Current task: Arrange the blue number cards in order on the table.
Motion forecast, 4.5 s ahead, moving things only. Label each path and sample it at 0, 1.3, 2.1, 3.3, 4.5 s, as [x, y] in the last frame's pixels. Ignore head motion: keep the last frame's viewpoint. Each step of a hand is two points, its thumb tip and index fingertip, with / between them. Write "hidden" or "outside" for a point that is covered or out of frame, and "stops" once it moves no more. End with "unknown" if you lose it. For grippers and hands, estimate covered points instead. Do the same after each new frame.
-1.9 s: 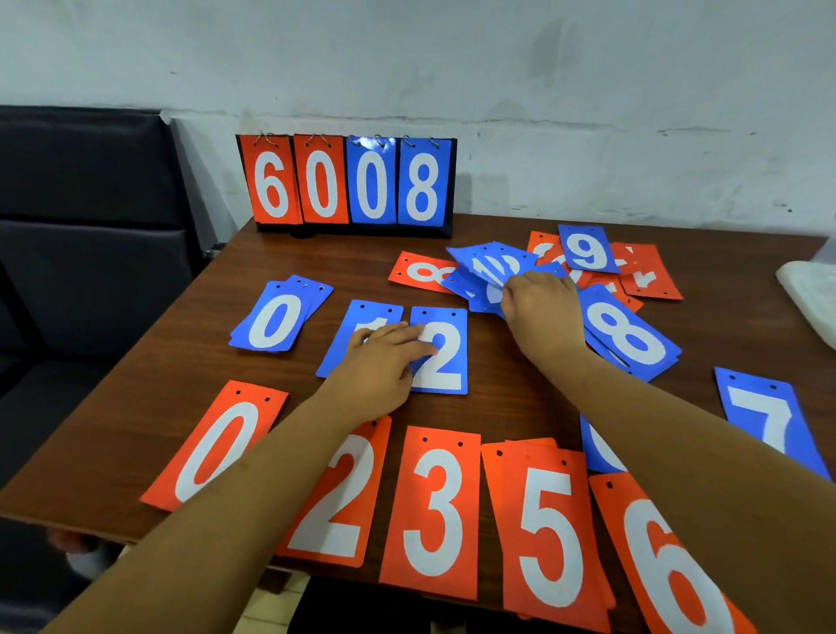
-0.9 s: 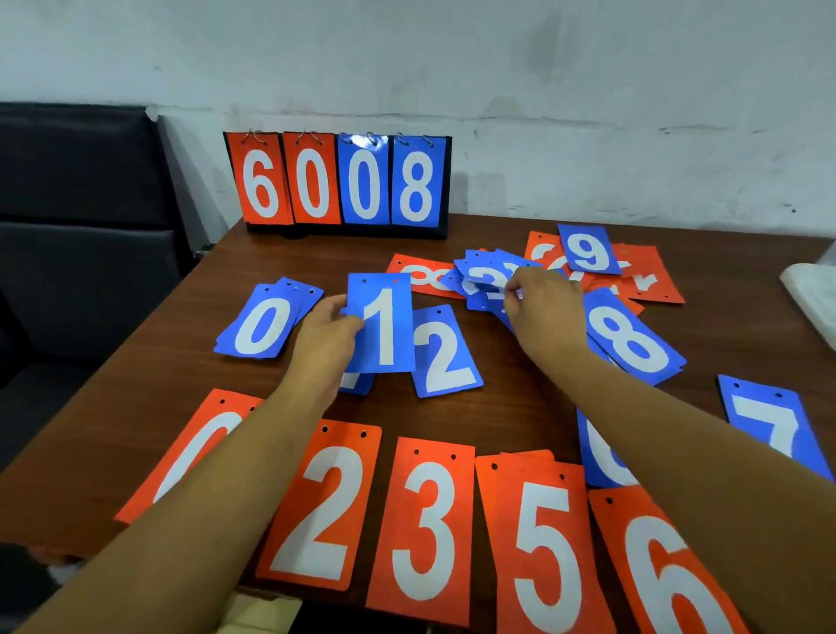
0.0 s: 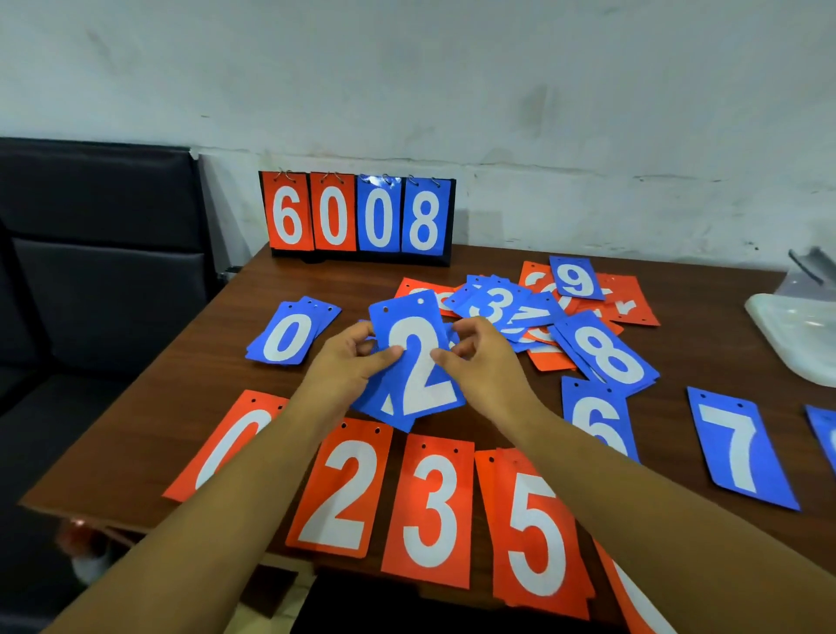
blue 1 card: [383, 379] [356, 348] [339, 349] stops
blue 2 card: [418, 358] [413, 364] [415, 368] [397, 361] [397, 361]
blue 3 card: [491, 303] [491, 303] [490, 299] [464, 355] [470, 384]
blue 4 card: hidden hidden hidden [525, 273] [544, 402]
left hand: [403, 344]/[398, 334] [359, 364]/[363, 341] [437, 358]/[434, 338] [450, 353]/[440, 333] [464, 396]/[472, 370]
right hand: [431, 346]/[445, 327] [401, 371]/[421, 352] [492, 315]/[495, 320] [544, 291]/[543, 298] [574, 421]/[548, 405]

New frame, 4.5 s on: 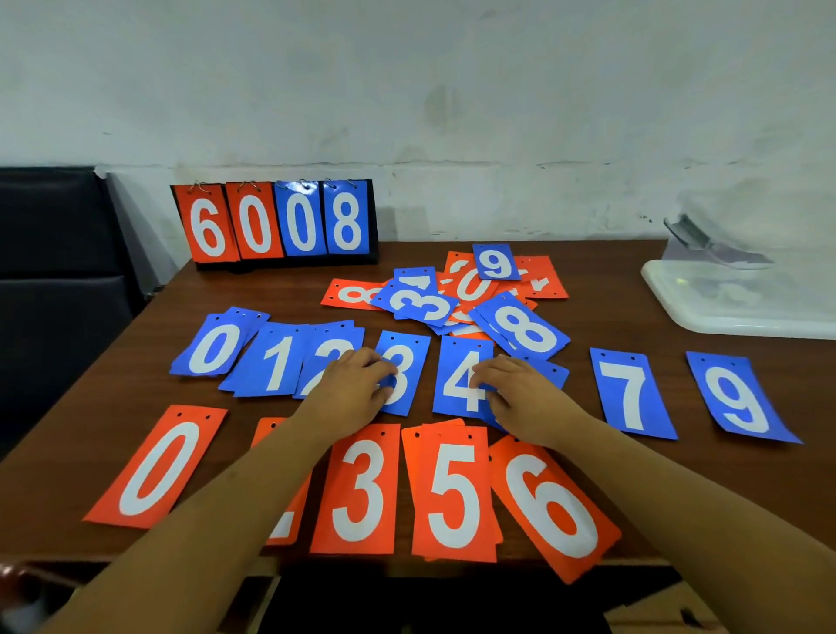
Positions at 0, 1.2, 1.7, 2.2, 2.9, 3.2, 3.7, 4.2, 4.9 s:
blue 3 card: [418, 303] [386, 260] [368, 323] [394, 380] stops
orange 0 card: [474, 284] [462, 292] [455, 256] [432, 288] [373, 388] [237, 415] [164, 466] hidden hidden
orange 8 card: [354, 294] [354, 294] [354, 294] [354, 294] [354, 294] [354, 294] [354, 294] [354, 294] [338, 267]
blue 7 card: [415, 280] [415, 280] [415, 280] [415, 280] [415, 280] [415, 280] [415, 280] [390, 290] [420, 294]
left hand: [390, 382]/[397, 357] [368, 255]/[365, 256] [363, 292]/[364, 297] [386, 325]/[376, 315] [357, 364]/[358, 350] [205, 411]/[212, 377] [153, 453]/[150, 431] [306, 305]/[299, 307] [312, 263]/[312, 262]
right hand: [489, 391]/[467, 380] [454, 302]/[468, 287] [484, 251]/[484, 256] [467, 296]/[459, 288] [405, 354]/[415, 329] [278, 397]/[290, 369] [201, 425]/[219, 393] [400, 306]/[415, 299] [432, 303]/[451, 292]

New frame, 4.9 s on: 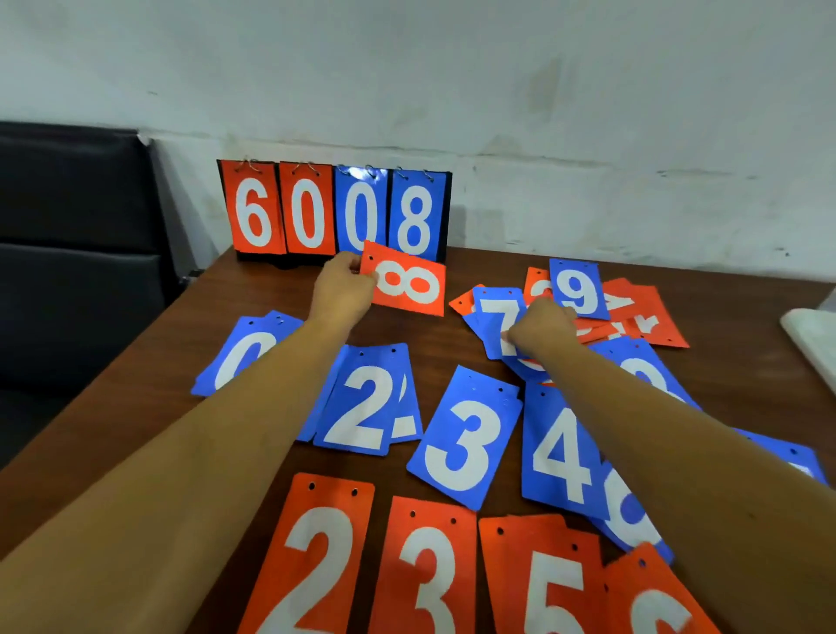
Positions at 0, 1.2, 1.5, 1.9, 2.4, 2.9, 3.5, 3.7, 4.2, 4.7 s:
orange 8 card: [404, 280] [521, 594] outside outside outside outside outside outside outside outside
blue 7 card: [499, 322] [571, 525] [625, 630] [656, 614] outside outside [787, 510] [825, 537] stops
orange 6 card: [656, 601] [656, 601] [656, 601] [656, 601] [656, 601] [649, 618] [646, 613] [647, 616] [661, 633] outside
left hand: [372, 270]/[371, 269] [534, 526]/[494, 493] outside/[599, 601] [670, 621]/[620, 563] outside/[721, 594] outside/[832, 631] outside outside outside [664, 486]/[646, 458]
right hand: [509, 331]/[532, 320] [594, 553]/[600, 541] outside outside outside outside [835, 511]/outside outside outside [831, 516]/[828, 485]

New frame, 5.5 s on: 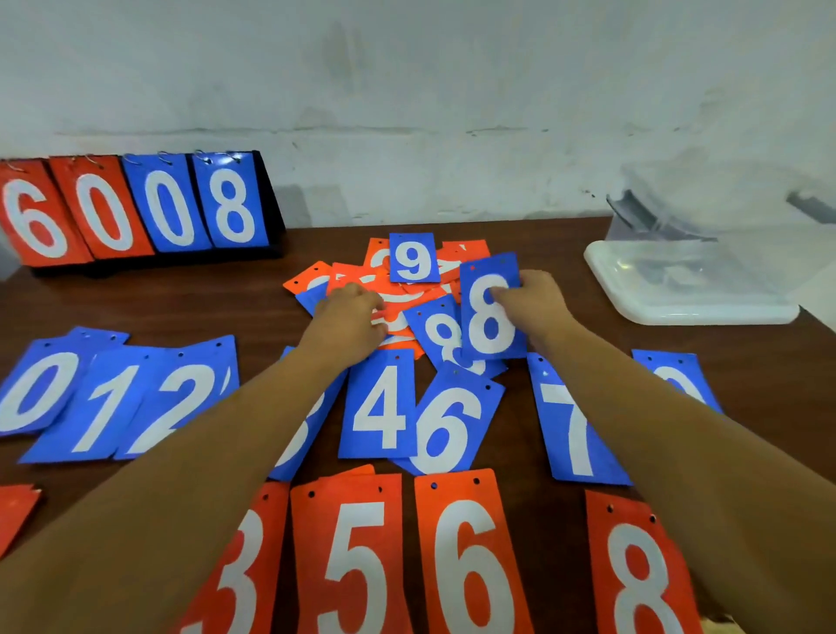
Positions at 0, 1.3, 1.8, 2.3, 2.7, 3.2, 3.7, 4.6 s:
blue 7 card: [575, 425] [575, 425] [582, 423] [581, 421] [584, 428] [560, 437] stops
blue 8 card: [492, 307] [507, 312] [634, 384] [638, 400] [621, 414] [627, 393] stops
blue 8 card: [444, 337] [462, 308] hidden hidden hidden hidden hidden hidden
orange 2 card: [372, 285] [372, 285] [372, 285] [372, 285] [372, 285] [372, 285] [364, 284] [343, 252]
left hand: [385, 320]/[381, 302] [461, 299]/[454, 293] [570, 424]/[567, 391] [576, 441]/[567, 391] [563, 418]/[565, 380] [376, 301]/[351, 269] [338, 284]/[323, 255] [307, 279]/[305, 274]
right hand: [494, 291]/[494, 292] [517, 292]/[515, 302] [677, 388]/[672, 396] [687, 399]/[713, 416] [656, 387]/[665, 396] [458, 314]/[469, 302] [419, 316]/[425, 295] [482, 286]/[494, 277]

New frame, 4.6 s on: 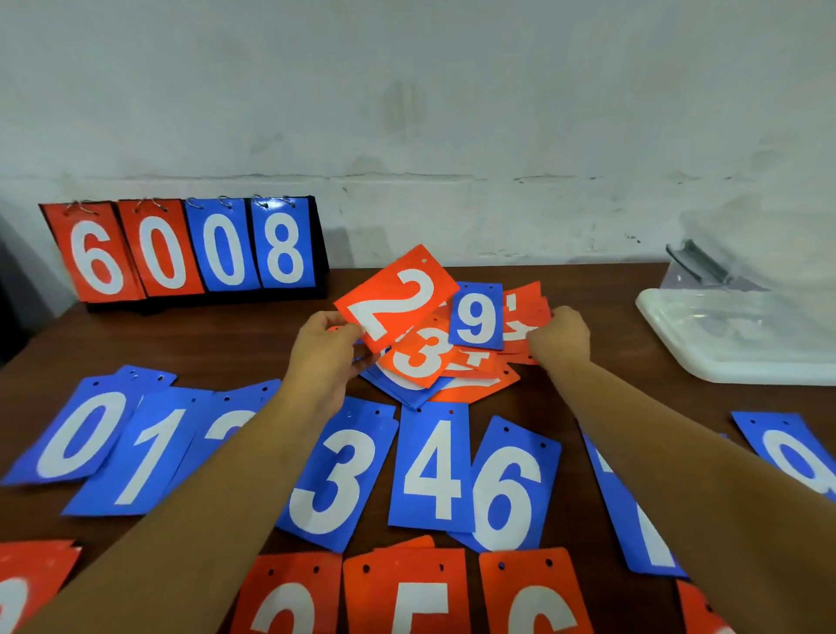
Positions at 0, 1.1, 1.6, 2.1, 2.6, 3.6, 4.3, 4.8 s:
orange 0 card: [26, 582] [26, 582] [26, 582] [26, 582] [13, 560] outside stops
orange 2 card: [396, 298] [305, 522] [209, 594] outside [123, 598] outside outside outside
orange 1 card: [522, 311] [410, 497] outside [28, 602] [72, 583] [67, 620] [73, 617] [24, 619]
left hand: [360, 325]/[356, 319] outside/[272, 531] outside outside outside outside outside outside
right hand: [533, 334]/[545, 325] [444, 479]/[461, 441] [226, 630]/[269, 579] [227, 576]/[192, 618] [191, 542]/[170, 574] outside/[206, 595] outside outside

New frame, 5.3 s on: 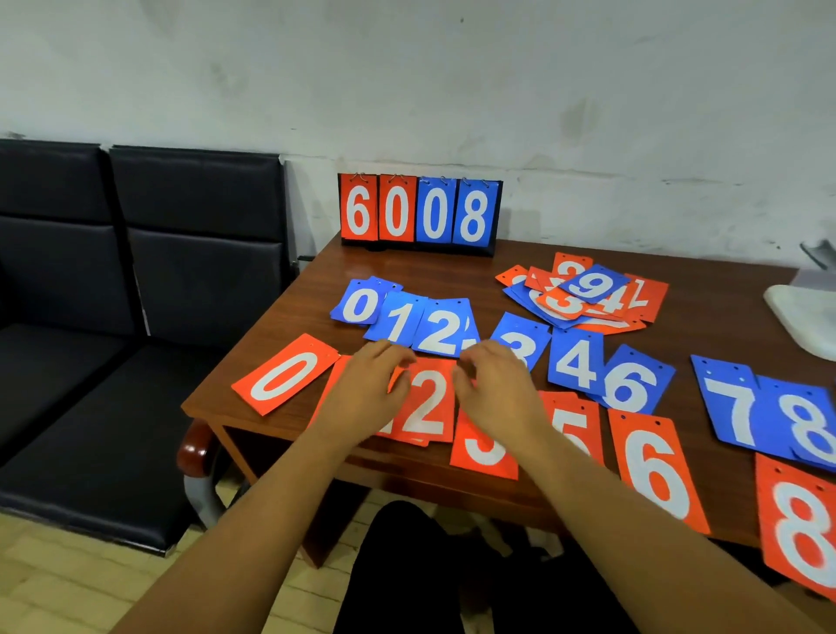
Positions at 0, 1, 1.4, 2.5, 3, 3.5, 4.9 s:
blue 5 card: hidden [530, 270] [514, 279] [558, 320] [601, 348] [601, 348] [578, 332]
orange 3 card: [560, 303] [561, 299] [581, 283] [567, 352] [520, 393] [488, 430] [483, 438]
blue 4 card: hidden hidden hidden [570, 416] [547, 465] [587, 410] [474, 334]
left hand: [409, 371]/[416, 356] [510, 284]/[506, 286] [485, 255]/[477, 271] [539, 313]/[542, 321] [497, 380]/[486, 359] [473, 405]/[470, 385] [469, 321]/[450, 314]
right hand: [454, 363]/[461, 356] [584, 306]/[583, 294] [614, 295]/[619, 288] [586, 353]/[611, 325] [542, 396]/[549, 398] [607, 382]/[616, 390] [586, 341]/[593, 315]

